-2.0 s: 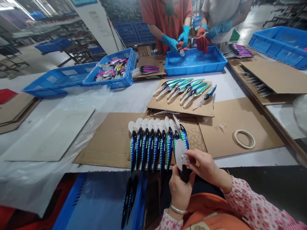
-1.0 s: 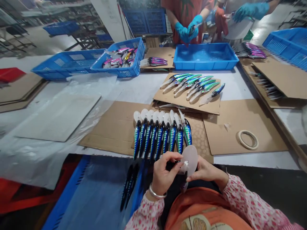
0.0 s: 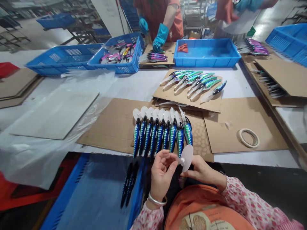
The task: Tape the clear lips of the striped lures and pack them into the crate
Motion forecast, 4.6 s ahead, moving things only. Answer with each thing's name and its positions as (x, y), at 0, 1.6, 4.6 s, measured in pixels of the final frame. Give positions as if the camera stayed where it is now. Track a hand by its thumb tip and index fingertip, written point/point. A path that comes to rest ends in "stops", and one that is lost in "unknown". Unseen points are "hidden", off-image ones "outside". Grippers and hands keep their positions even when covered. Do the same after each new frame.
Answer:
blue striped lure with clear lip: (184, 171) (182, 174) (165, 177)
left hand: (176, 161)/(169, 153) (179, 168)/(176, 157) (161, 180)/(158, 175)

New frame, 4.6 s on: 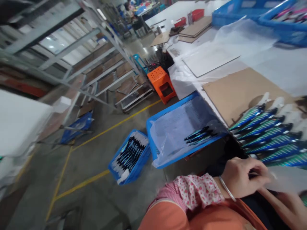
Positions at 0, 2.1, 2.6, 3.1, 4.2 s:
blue striped lure with clear lip: (283, 187) hidden hidden hidden (255, 144)
blue striped lure with clear lip: (248, 116) (248, 116) (264, 133) (293, 165) outside
left hand: (274, 182)/(268, 172) (223, 115)/(218, 111) unknown

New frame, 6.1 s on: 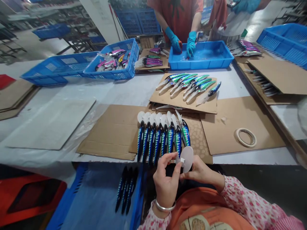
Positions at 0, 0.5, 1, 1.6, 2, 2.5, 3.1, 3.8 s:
blue striped lure with clear lip: (184, 172) (183, 172) (182, 174) (181, 176) (180, 177) (181, 178) (181, 180) (181, 174)
left hand: (178, 164)/(173, 156) (179, 167)/(178, 160) (180, 166)/(175, 159) (176, 171)/(178, 166) (175, 173)/(179, 172) (171, 171)/(168, 156) (176, 172)/(175, 168) (171, 169)/(164, 161)
right hand: (178, 178)/(181, 174) (177, 179)/(176, 172) (175, 180)/(180, 175) (174, 183)/(177, 176) (173, 184)/(180, 179) (176, 187)/(176, 179) (179, 193)/(179, 182) (175, 182)/(177, 178)

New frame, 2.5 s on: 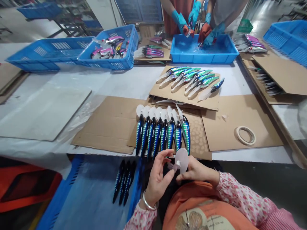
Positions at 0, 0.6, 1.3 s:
left hand: (171, 167)/(168, 151) (176, 167)/(175, 163) (171, 164)/(164, 156)

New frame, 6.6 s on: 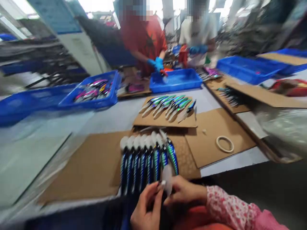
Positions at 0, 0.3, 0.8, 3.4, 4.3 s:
blue striped lure with clear lip: (168, 192) (161, 205) (140, 218) hidden outside
blue striped lure with clear lip: (124, 167) (124, 167) (124, 167) hidden (170, 183)
right hand: (161, 214)/(161, 203) (165, 215)/(163, 207) (158, 213)/(156, 201) (209, 132)/(208, 136) (185, 169)/(181, 164)

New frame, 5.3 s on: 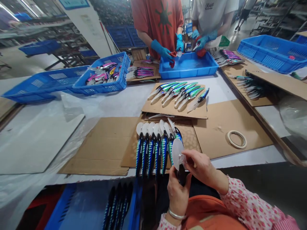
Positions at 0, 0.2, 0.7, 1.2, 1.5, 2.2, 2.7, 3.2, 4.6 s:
blue striped lure with clear lip: (181, 170) (180, 173) (184, 178) (183, 180) (181, 181) (182, 189) (182, 190) (181, 190) (178, 193)
left hand: (188, 174)/(177, 165) (190, 179)/(186, 171) (175, 171)/(169, 165) (178, 171)/(174, 162) (178, 175)/(179, 168) (181, 181)/(179, 168) (178, 178)/(175, 167) (177, 180)/(176, 172) (172, 183)/(173, 178)
right hand: (185, 164)/(182, 154) (186, 175)/(185, 152) (180, 186)/(181, 177) (178, 189)/(179, 181) (177, 187)/(179, 181) (179, 200)/(178, 187) (178, 202)/(179, 190) (177, 201)/(172, 187) (175, 203)/(176, 194)

